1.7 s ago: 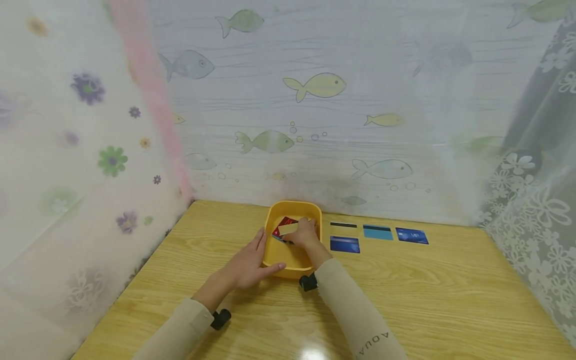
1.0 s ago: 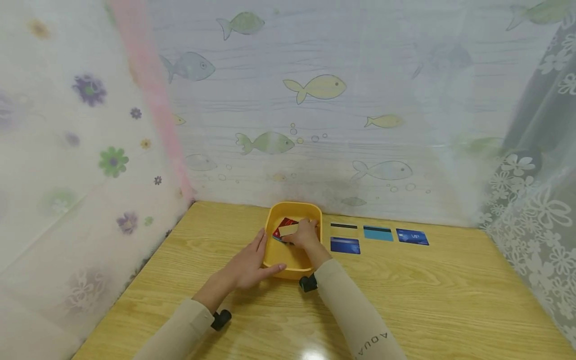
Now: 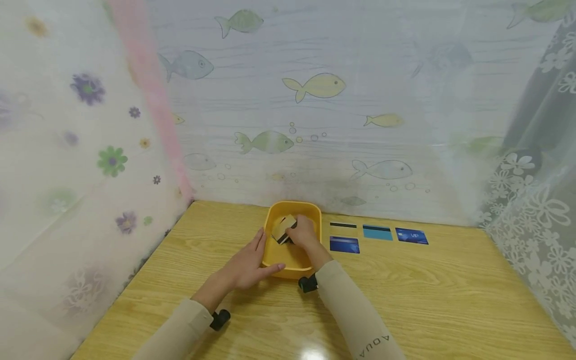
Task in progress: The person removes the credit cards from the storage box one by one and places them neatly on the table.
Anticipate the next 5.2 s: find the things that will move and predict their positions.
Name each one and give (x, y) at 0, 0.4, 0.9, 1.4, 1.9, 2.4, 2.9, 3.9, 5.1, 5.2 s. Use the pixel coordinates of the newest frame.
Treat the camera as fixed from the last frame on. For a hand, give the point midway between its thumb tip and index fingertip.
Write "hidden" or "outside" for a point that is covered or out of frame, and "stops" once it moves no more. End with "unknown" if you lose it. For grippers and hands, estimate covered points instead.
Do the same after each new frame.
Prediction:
gold card with black stripe: (285, 229) (285, 230) (286, 229) (286, 227) (288, 232) (292, 236) (296, 241) (311, 247) (320, 246) (323, 245)
right hand: (287, 224) (288, 222) (288, 220) (288, 217) (291, 222) (294, 225) (298, 229) (312, 234) (325, 240) (327, 240)

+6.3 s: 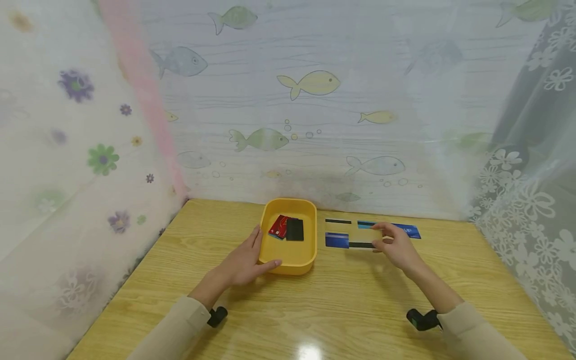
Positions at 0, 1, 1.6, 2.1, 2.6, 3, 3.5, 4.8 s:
right hand: (368, 234) (376, 239) (375, 239) (376, 239) (377, 240) (377, 239) (377, 239) (341, 234)

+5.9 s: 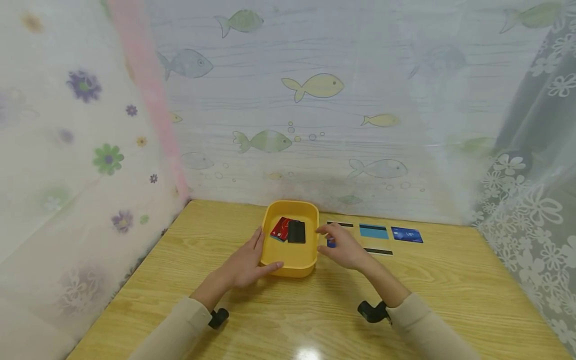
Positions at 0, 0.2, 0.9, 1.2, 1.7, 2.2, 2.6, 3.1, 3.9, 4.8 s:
black card: (297, 232) (297, 232) (297, 232) (297, 232) (293, 227) (293, 226) (289, 230) stops
right hand: (314, 240) (309, 240) (289, 240) (283, 233) (287, 224) (292, 227) (288, 231) (286, 231) (291, 228) (289, 224)

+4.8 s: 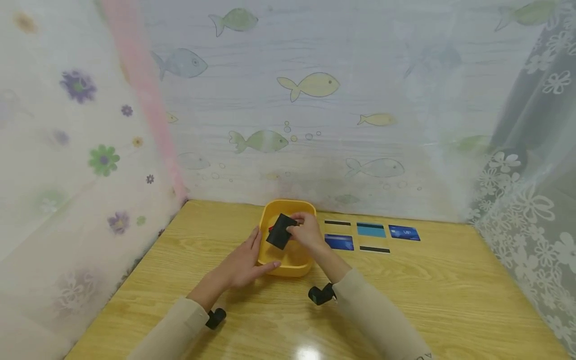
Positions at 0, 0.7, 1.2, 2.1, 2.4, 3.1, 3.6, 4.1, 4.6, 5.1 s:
black card: (282, 231) (290, 237) (299, 242) (314, 246) (317, 247) (334, 248) (363, 245) (389, 246) (406, 247) (410, 247)
right hand: (286, 223) (295, 229) (302, 232) (318, 236) (320, 239) (337, 243) (365, 242) (392, 241) (410, 242) (414, 242)

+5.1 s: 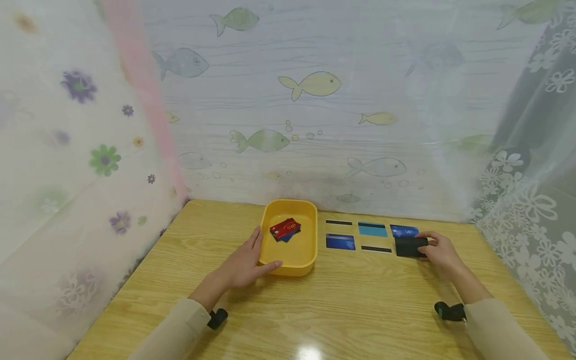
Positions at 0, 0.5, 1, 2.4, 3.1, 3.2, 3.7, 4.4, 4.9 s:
right hand: (415, 242) (413, 242) (412, 243) (411, 245) (411, 241) (409, 240) (381, 234) (347, 232) (328, 234)

